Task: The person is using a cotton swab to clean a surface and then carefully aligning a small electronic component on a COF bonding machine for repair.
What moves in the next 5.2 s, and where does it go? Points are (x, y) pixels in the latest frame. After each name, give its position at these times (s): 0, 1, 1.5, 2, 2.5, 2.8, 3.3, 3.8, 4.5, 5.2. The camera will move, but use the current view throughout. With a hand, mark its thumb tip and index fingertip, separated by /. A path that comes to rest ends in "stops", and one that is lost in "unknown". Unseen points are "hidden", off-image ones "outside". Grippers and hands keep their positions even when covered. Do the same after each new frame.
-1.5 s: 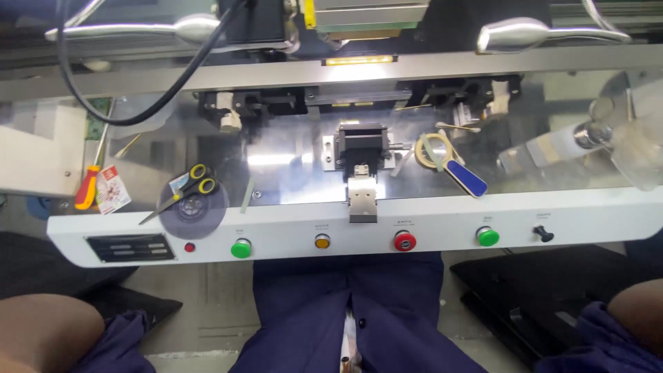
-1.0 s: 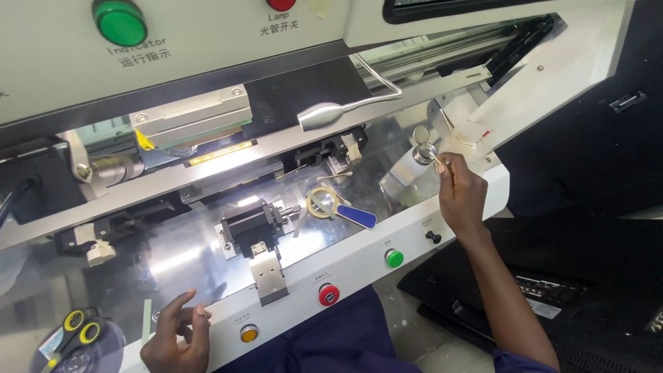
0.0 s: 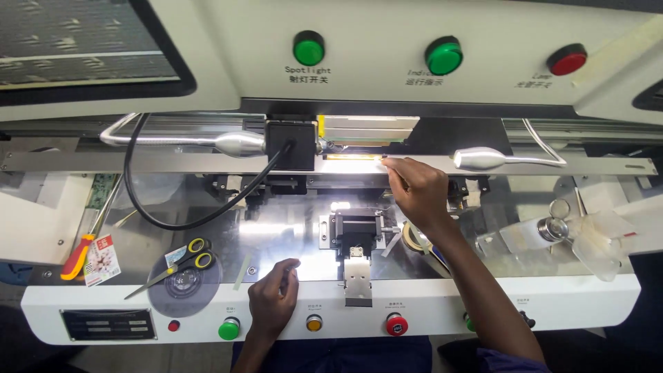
wooden cotton swab: (380, 157) (361, 152) (344, 151) (354, 151) (344, 153) (346, 153) (350, 155) (348, 155) (348, 155) (355, 152)
right hand: (393, 167)/(384, 164) (387, 158)/(366, 154) (352, 159)/(344, 152) (369, 154)/(358, 153) (351, 156)/(344, 154) (350, 156)/(350, 163) (355, 159)/(352, 158) (353, 160)/(347, 160) (352, 161)/(347, 159) (372, 155)/(359, 155)

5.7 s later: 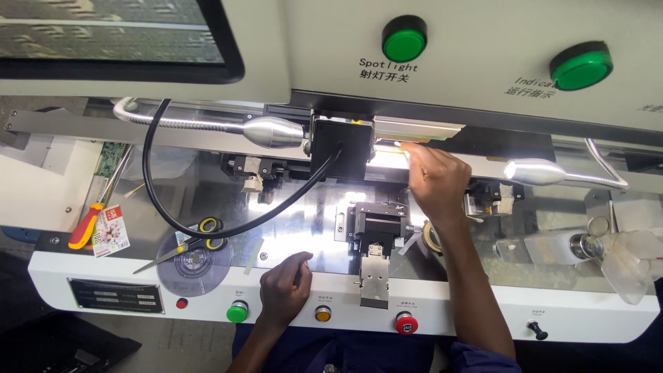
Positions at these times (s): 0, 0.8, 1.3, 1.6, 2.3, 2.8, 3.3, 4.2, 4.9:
wooden cotton swab: (398, 144) (395, 146) (380, 148) (386, 148) (380, 147) (379, 146) (377, 146) (388, 146) (536, 210)
right hand: (417, 151)/(403, 147) (415, 148)/(399, 148) (400, 152)/(384, 146) (403, 150)/(391, 149) (391, 150)/(383, 149) (396, 151)/(382, 145) (391, 152)/(378, 143) (410, 150)/(392, 147) (551, 224)/(546, 210)

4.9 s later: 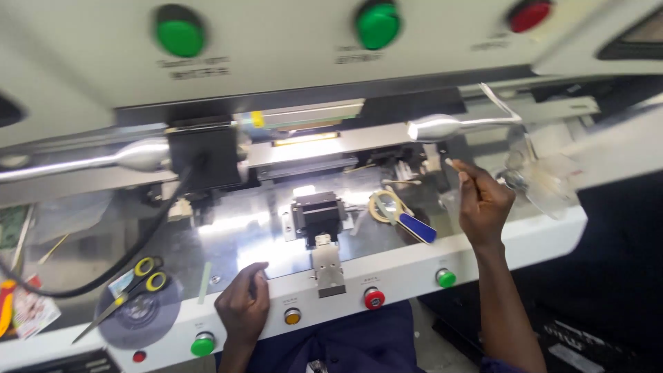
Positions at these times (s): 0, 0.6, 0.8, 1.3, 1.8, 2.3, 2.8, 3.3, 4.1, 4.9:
wooden cotton swab: (451, 163) (518, 177) (515, 178) (408, 166) (305, 138) (308, 137) (292, 138) (296, 139) (297, 136) (304, 136)
right hand: (465, 172)/(458, 160) (530, 191)/(524, 177) (525, 192)/(523, 177) (423, 174)/(416, 163) (321, 139)/(311, 139) (327, 137)/(313, 136) (303, 139)/(291, 136) (307, 139)/(296, 139) (310, 148)/(297, 138) (323, 135)/(307, 135)

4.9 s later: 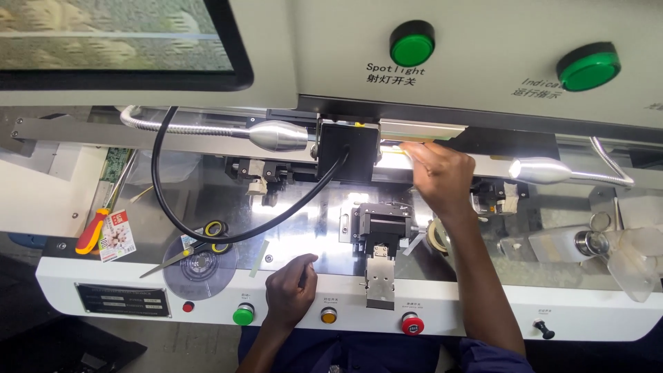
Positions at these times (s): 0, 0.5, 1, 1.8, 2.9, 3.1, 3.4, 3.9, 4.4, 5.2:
wooden cotton swab: (398, 147) (395, 148) (402, 148) (399, 149) (407, 149) (404, 150) (400, 150) (383, 149) (384, 150) (458, 183)
right hand: (417, 150)/(400, 147) (412, 150)/(398, 149) (424, 152)/(406, 150) (421, 154)/(402, 151) (434, 154)/(410, 151) (428, 153)/(409, 153) (421, 152)/(403, 152) (396, 152)/(385, 149) (387, 155)/(385, 151) (469, 192)/(461, 179)

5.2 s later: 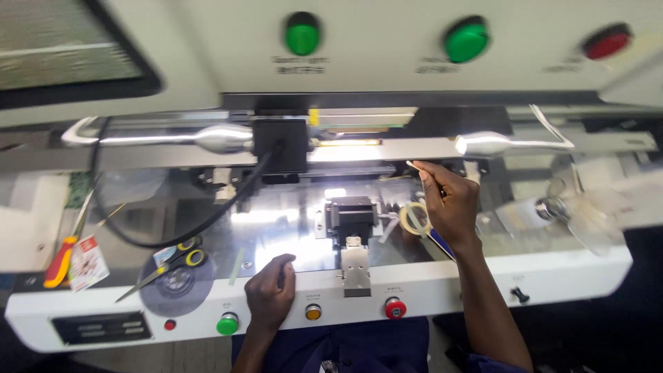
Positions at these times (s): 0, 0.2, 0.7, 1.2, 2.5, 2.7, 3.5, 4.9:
wooden cotton swab: (413, 165) (537, 193) (564, 206) (357, 143) (340, 144) (366, 140) (389, 145) (425, 257)
right hand: (424, 173)/(416, 161) (552, 207)/(547, 191) (576, 220)/(575, 205) (370, 152)/(360, 145) (351, 149)/(337, 141) (384, 150)/(369, 142) (404, 155)/(391, 146) (430, 264)/(434, 251)

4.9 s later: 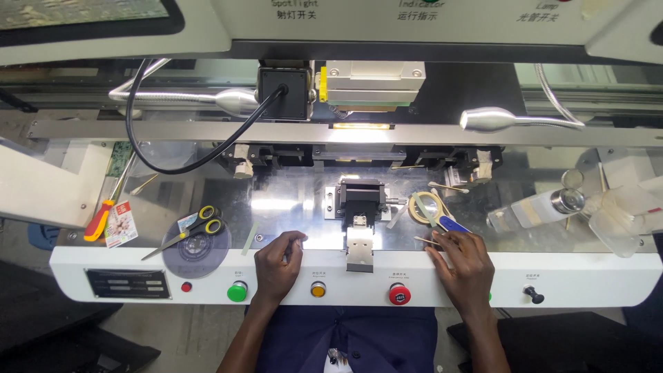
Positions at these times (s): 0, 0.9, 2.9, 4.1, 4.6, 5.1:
left hand: (295, 242)/(303, 237) (305, 274)/(313, 267) unknown
right hand: (431, 247)/(435, 233) (443, 253)/(447, 243) outside (660, 222)/(659, 218) outside outside

